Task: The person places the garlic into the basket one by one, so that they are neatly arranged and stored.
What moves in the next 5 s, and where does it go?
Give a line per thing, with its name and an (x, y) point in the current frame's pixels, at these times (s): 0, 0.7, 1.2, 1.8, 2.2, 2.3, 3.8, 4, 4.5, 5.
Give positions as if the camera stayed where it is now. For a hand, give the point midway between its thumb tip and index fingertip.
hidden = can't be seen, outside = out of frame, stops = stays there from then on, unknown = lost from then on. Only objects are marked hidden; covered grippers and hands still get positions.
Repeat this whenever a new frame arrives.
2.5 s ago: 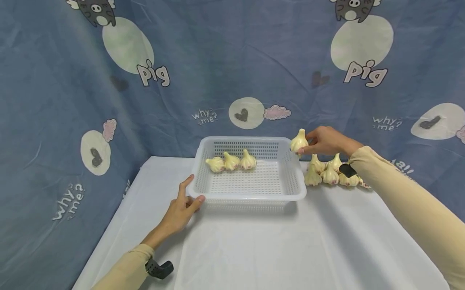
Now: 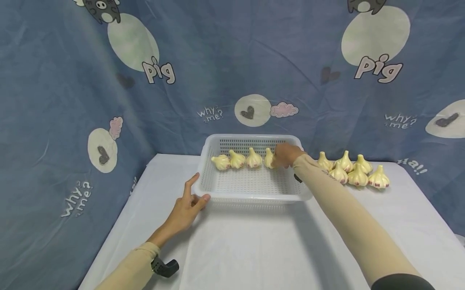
garlic bulb: (320, 177) (320, 177) (320, 177) (320, 177) (319, 175) (319, 175) (320, 164) (321, 151) (286, 145) (244, 164)
right hand: (269, 165) (270, 157) (309, 147) (312, 171) (311, 175) (311, 176) (312, 167) (313, 155) (279, 146) (239, 164)

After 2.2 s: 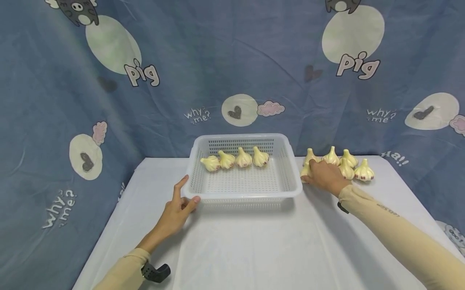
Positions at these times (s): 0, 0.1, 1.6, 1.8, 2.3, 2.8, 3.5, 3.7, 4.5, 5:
garlic bulb: (306, 172) (306, 172) (305, 161) (306, 148) (272, 143) (233, 164) (214, 179) (211, 176) stops
right hand: (300, 172) (299, 173) (299, 164) (300, 152) (267, 144) (228, 164) (211, 177) (208, 177) (205, 172) (203, 170)

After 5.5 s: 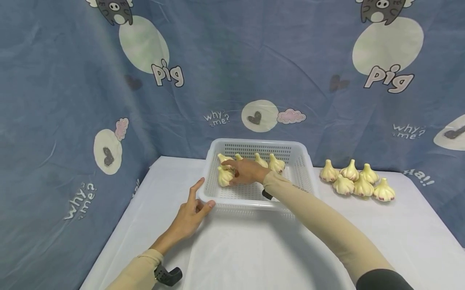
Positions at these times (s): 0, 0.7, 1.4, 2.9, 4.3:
right hand: (219, 174) (219, 172) (219, 174) (233, 170) (334, 183)

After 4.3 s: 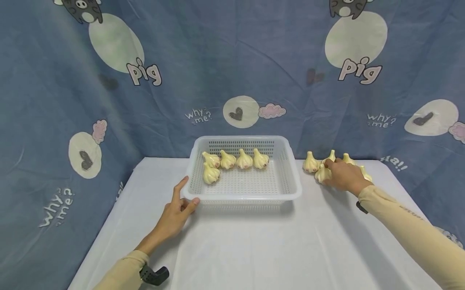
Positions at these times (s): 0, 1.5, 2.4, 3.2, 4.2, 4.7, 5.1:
garlic bulb: (323, 173) (323, 161) (263, 152) (231, 174) stops
right hand: (316, 174) (314, 161) (257, 152) (227, 173) (225, 174) (226, 175) (244, 157)

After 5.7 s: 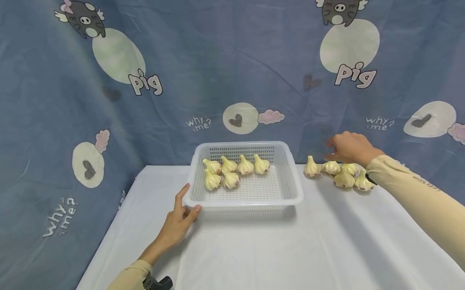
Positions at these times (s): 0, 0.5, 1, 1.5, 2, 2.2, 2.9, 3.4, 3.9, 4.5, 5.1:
garlic bulb: (344, 179) (344, 179) (341, 180) (341, 180) (340, 179) (339, 179) (329, 170) (309, 155) (283, 158) (260, 164) (251, 175)
right hand: (319, 154) (335, 174) (334, 178) (334, 183) (333, 185) (333, 184) (324, 176) (302, 160) (276, 159) (253, 167) (247, 176)

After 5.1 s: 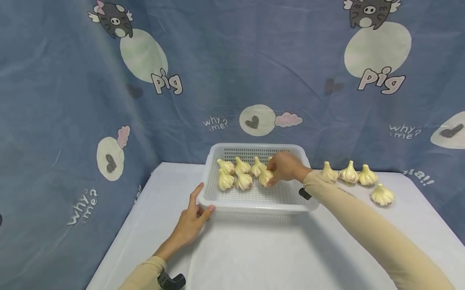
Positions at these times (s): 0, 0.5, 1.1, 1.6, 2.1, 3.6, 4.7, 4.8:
right hand: (261, 178) (259, 183) (257, 182) (259, 179) (265, 177) (261, 178) (377, 182) (377, 186)

